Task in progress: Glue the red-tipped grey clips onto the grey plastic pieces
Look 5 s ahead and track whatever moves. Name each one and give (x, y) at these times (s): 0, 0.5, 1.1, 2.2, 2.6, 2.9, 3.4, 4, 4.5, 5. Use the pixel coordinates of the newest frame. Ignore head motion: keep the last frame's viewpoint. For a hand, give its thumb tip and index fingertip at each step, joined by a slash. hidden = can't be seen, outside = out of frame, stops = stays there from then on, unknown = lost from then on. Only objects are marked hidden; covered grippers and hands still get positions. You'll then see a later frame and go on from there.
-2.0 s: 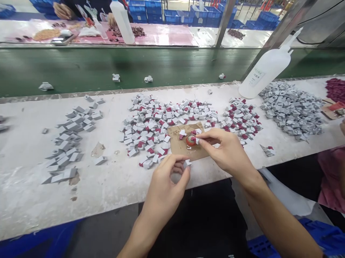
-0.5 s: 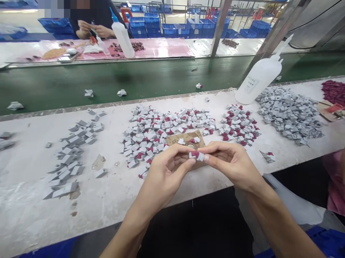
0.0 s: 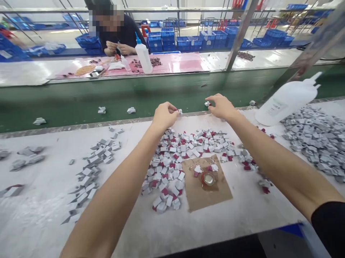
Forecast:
red-tipped grey clip: (180, 112) (175, 105) (140, 132) stops
grey plastic piece: (177, 112) (172, 105) (137, 133) stops
red-tipped grey clip: (208, 104) (204, 117) (251, 196) (239, 189) (236, 186) (235, 184) (221, 188) (218, 187) (237, 202) (236, 198)
grey plastic piece: hidden hidden hidden hidden hidden (122, 189) (150, 210) (153, 205) (213, 192) (216, 193)
left hand: (178, 115)/(178, 113) (177, 106)/(172, 104) (145, 171)/(151, 163) (136, 175)/(136, 167) (89, 186)/(84, 186) (122, 193)/(120, 188) (151, 215)/(149, 208) (158, 209)/(151, 203) (221, 197)/(217, 190) (224, 199)/(220, 190)
right hand: (209, 109)/(205, 104) (198, 117)/(201, 117) (249, 196)/(243, 182) (242, 193)/(239, 185) (239, 189)/(238, 182) (237, 184)/(234, 177) (224, 186)/(220, 182) (222, 183)/(217, 183) (239, 197)/(232, 188) (239, 194)/(231, 186)

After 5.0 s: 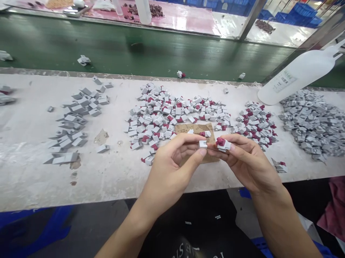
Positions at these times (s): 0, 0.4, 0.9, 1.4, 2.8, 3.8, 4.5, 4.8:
red-tipped grey clip: (223, 144) (212, 140) (216, 152) (222, 156) (246, 148) (222, 154) (226, 160) (224, 163)
grey plastic piece: (203, 144) (190, 144) (193, 162) (194, 162) (196, 158) (208, 154) (217, 162) (215, 165)
left hand: (210, 149)/(207, 142) (195, 148)/(193, 143) (192, 164)/(199, 161) (192, 164)/(197, 160) (198, 162)/(200, 157) (214, 159)/(217, 153) (218, 165)/(225, 163) (214, 166)/(226, 162)
right hand: (225, 143)/(218, 140) (215, 140)/(212, 138) (221, 150)/(215, 152) (229, 155)/(220, 158) (251, 150)/(244, 143) (224, 153)/(223, 148) (224, 161)/(224, 158) (225, 160)/(219, 158)

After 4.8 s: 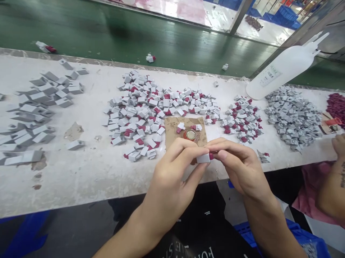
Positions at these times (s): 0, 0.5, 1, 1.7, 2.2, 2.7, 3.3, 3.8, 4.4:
red-tipped grey clip: (212, 156) (206, 150) (152, 95) (61, 20) outside (162, 8) (163, 60) (177, 57) (148, 59)
grey plastic piece: (203, 158) (198, 152) (142, 93) outside outside (153, 3) (158, 59) (172, 54) (140, 58)
red-tipped grey clip: hidden hidden (245, 54) (245, 54) (245, 54) (245, 54) (245, 54) (178, 49) (191, 89)
left hand: (202, 160)/(213, 155) (195, 154)/(209, 147) (146, 91)/(150, 89) outside outside outside/(153, 4) (164, 62)/(159, 62) (179, 58)/(172, 57) (154, 58)/(141, 63)
right hand: (213, 152)/(207, 151) (213, 146)/(202, 143) (184, 102)/(186, 97) (186, 66)/(191, 63) (68, 43)/(79, 43) unknown

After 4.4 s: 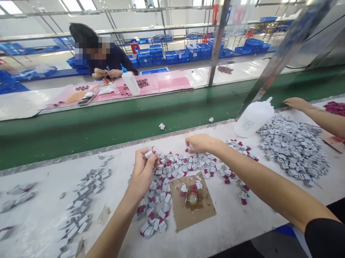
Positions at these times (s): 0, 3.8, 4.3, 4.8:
red-tipped grey clip: (154, 152) hidden hidden (94, 136)
grey plastic piece: (149, 154) hidden hidden (75, 138)
right hand: (186, 152)/(186, 146) (197, 125)/(200, 119) (202, 138)/(205, 133) unknown

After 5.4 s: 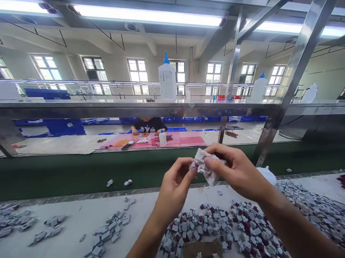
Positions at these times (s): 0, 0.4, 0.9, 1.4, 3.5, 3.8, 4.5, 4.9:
red-tipped grey clip: (196, 165) (203, 169) (201, 173) (197, 180) (168, 175) (163, 176) (149, 211) (149, 211)
grey plastic piece: (192, 166) (198, 173) (196, 178) (191, 182) (165, 174) (161, 175) (152, 224) (152, 224)
crumpled white tissue: (208, 166) (210, 182) (209, 189) (215, 176) hidden hidden hidden hidden
red-tipped grey clip: hidden hidden hidden hidden (199, 177) (199, 177) (208, 236) outside
left hand: (198, 166)/(198, 165) (199, 173)/(205, 173) (198, 179)/(206, 175) (193, 182)/(199, 178) (168, 174)/(164, 172) (163, 175)/(159, 174) (204, 244)/(204, 240) outside
right hand: (202, 158)/(200, 165) (199, 176)/(206, 170) (204, 177)/(208, 172) (207, 166)/(218, 162) unknown

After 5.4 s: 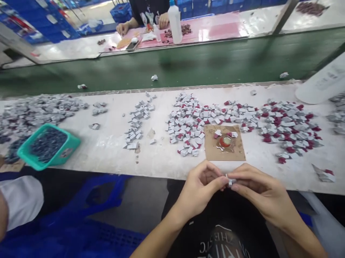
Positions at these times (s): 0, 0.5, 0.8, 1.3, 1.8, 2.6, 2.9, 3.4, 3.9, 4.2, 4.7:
red-tipped grey clip: (230, 181) (244, 145) (239, 139) (233, 139) (232, 140) (243, 138) (241, 140) (237, 138) (198, 79) (200, 77) (194, 69)
grey plastic piece: hidden (153, 144) (172, 152) (186, 158) (199, 163) (226, 140) (231, 139) (230, 138) (194, 81) (197, 77) (191, 71)
red-tipped grey clip: (284, 75) (284, 75) (284, 75) (284, 75) (284, 75) (284, 75) (284, 75) (284, 75) (212, 79) (209, 74) (222, 87)
left hand: (234, 177)/(222, 179) (155, 144)/(154, 140) (174, 154)/(174, 149) (192, 171)/(202, 158) (196, 168)/(199, 163) (232, 144)/(231, 141) (238, 144)/(238, 140) (232, 144)/(236, 142) (197, 84)/(194, 80) (202, 81)/(197, 78) (215, 85)/(218, 83)
right hand: (231, 185)/(226, 178) (249, 148)/(249, 142) (246, 142)/(244, 137) (239, 142)/(235, 139) (238, 143)/(233, 139) (244, 140)/(246, 134) (242, 142)/(243, 137) (236, 144)/(234, 139) (211, 77)/(210, 72) (206, 72)/(205, 71) (225, 69)/(220, 82)

